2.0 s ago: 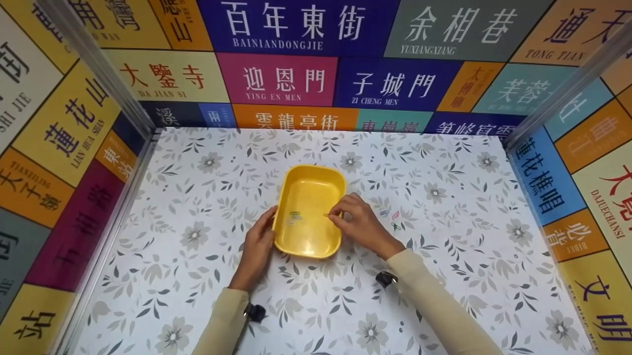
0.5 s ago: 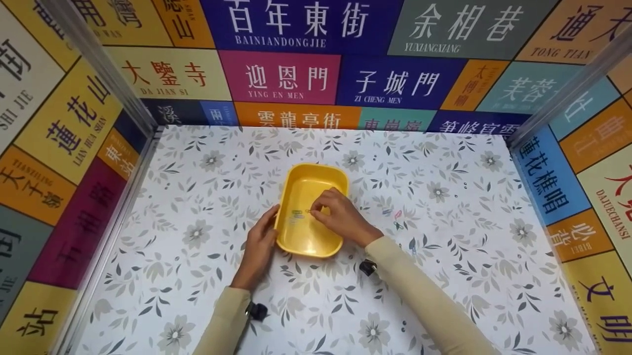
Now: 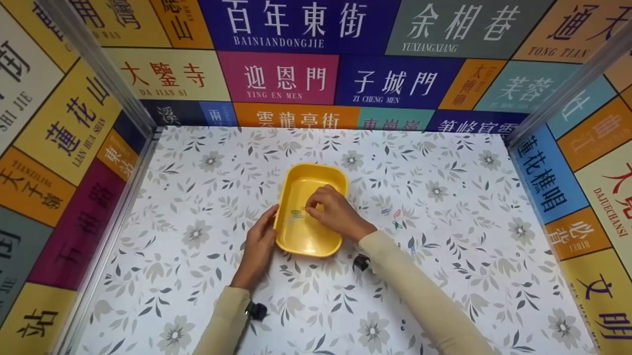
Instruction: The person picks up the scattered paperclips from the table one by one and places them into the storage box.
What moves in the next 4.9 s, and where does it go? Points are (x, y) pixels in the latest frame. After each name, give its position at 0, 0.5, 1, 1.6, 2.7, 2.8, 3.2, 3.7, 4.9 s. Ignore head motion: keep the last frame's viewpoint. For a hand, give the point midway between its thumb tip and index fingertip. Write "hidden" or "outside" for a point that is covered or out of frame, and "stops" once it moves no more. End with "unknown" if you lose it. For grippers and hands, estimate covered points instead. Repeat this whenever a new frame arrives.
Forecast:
right hand: (312, 205) (306, 204) (302, 206) (300, 204) (311, 200) (313, 200) (321, 203) (334, 206) (361, 216)

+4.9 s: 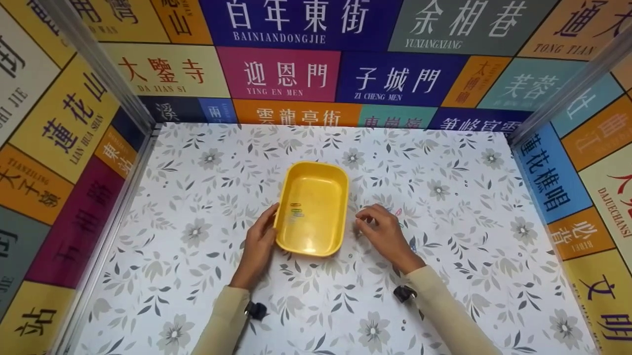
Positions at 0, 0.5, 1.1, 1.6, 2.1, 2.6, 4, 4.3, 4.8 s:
right hand: (362, 215) (372, 220) (387, 222) (400, 222) (405, 221) (406, 221) (408, 219) (406, 220) (403, 221)

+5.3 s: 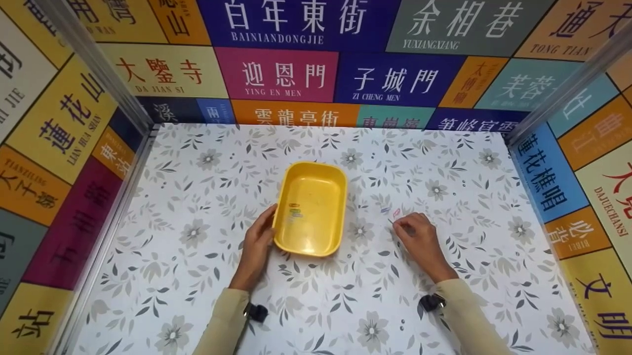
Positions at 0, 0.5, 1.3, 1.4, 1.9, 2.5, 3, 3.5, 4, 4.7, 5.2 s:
green paperclip: (392, 223) (389, 219) (375, 217) (373, 217) (361, 217) (348, 218) (338, 217) (325, 214) (315, 212) (304, 214) (297, 213)
right hand: (400, 221) (399, 219) (385, 218) (383, 218) (371, 218) (357, 218) (347, 217) (336, 213) (326, 212) (315, 211) (308, 210)

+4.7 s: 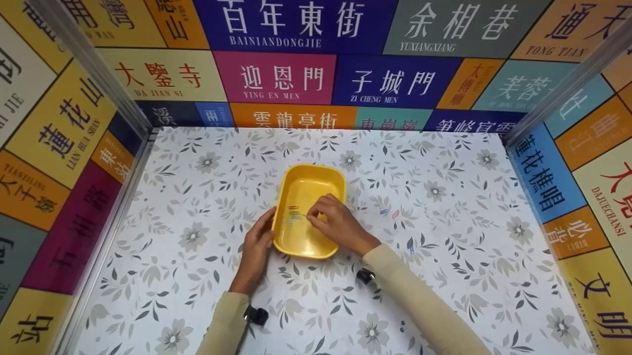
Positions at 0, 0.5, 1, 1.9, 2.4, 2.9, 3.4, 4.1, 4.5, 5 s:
green paperclip: (303, 216) (296, 215) (290, 217) (284, 227) stops
right hand: (314, 213) (307, 212) (299, 214) (296, 224) (307, 216) (341, 213) (385, 219) (409, 224) (415, 230) (416, 241)

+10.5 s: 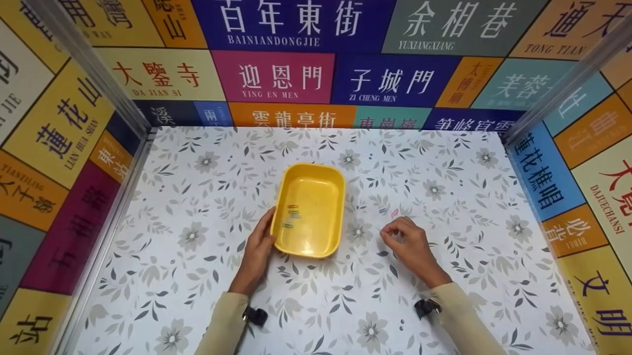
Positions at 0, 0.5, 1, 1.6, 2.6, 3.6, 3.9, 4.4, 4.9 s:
blue paperclip: (378, 232) (360, 227) (340, 222) (323, 220) (307, 221) hidden hidden (289, 240) (289, 240)
right hand: (388, 229) (370, 223) (350, 219) (333, 219) (319, 220) (298, 233) (296, 234) (306, 226) (331, 223)

